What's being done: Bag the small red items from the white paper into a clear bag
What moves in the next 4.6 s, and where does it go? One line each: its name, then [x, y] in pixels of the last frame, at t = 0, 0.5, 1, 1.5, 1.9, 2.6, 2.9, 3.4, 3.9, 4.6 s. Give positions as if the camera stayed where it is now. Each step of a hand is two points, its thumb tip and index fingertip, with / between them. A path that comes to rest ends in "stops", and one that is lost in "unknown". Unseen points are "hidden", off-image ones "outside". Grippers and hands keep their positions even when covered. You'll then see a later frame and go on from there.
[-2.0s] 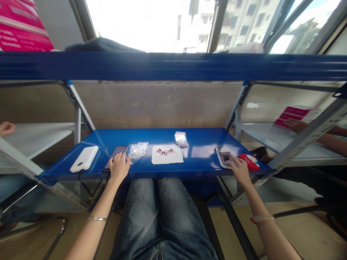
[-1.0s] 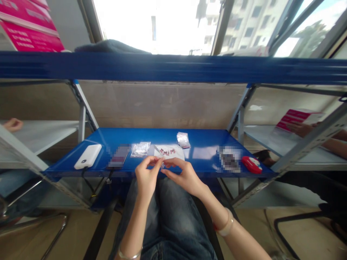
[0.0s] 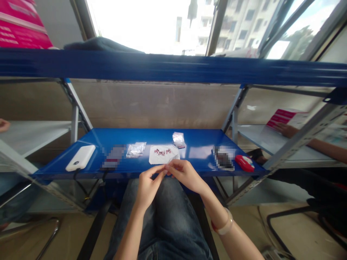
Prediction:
small clear zip bag: [169, 162] [166, 171] [163, 169] [162, 166] [161, 172] [149, 168] [151, 169] [154, 171] stops
left hand: [166, 170]/[168, 165] [165, 170]/[166, 177] [159, 167]/[160, 171] [161, 168]/[164, 170] [167, 179]/[165, 165] [156, 169]/[152, 162] [158, 170]/[153, 160] [160, 170]/[155, 161] [157, 168]/[154, 160] [156, 169]/[155, 161]
right hand: [166, 166]/[166, 173] [165, 167]/[169, 174] [167, 169]/[171, 176] [166, 167]/[163, 166] [166, 174]/[162, 164] [171, 152]/[172, 151] [170, 152]/[170, 152] [166, 152]/[167, 152] [168, 150]/[168, 149] [166, 148]/[166, 149]

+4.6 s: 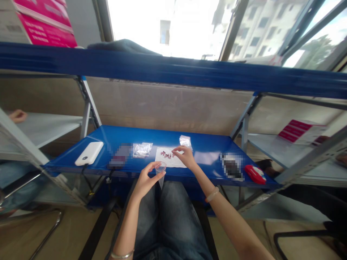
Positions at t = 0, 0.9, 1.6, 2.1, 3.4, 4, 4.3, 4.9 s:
right hand: [173, 151]/[173, 152] [173, 154]/[176, 155] [174, 155]/[174, 156] [163, 158]/[162, 158] [161, 159]/[161, 158] [171, 156]/[172, 156] [171, 156]/[171, 156] [163, 160]/[162, 159]

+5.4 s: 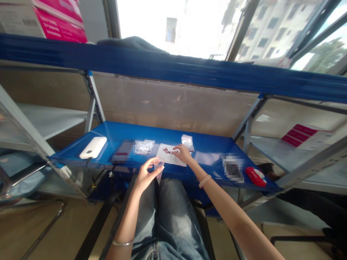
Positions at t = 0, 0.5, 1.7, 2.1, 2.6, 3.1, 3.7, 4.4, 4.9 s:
small clear zip bag: [159, 170] [159, 170] [155, 168] [155, 168] [159, 173] [161, 174] [161, 173] [166, 169] [177, 169]
left hand: [162, 167]/[160, 158] [162, 167]/[159, 158] [146, 156]/[156, 154] [148, 156]/[157, 154] [154, 160]/[163, 161] [155, 160]/[166, 163] [156, 158]/[163, 159] [163, 163]/[163, 164] [178, 160]/[179, 162]
right hand: [173, 152]/[173, 150] [172, 154]/[172, 152] [173, 157]/[173, 155] [173, 156]/[173, 155] [166, 160]/[161, 158] [165, 162]/[161, 162] [166, 164]/[168, 165] [172, 162]/[173, 165] [179, 160]/[178, 162]

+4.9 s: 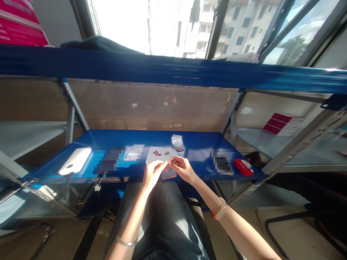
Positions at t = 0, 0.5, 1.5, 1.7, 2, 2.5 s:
small clear zip bag: [168, 171] [182, 154] [181, 149] stops
smartphone with light-colored case: [222, 162] [222, 162] [222, 162] [221, 160] [221, 161] [179, 193]
right hand: [168, 162]/[168, 164] [186, 146]/[183, 147] [227, 166]/[233, 168] [214, 165]/[232, 162] [214, 166]/[229, 160] [188, 203]/[192, 181]

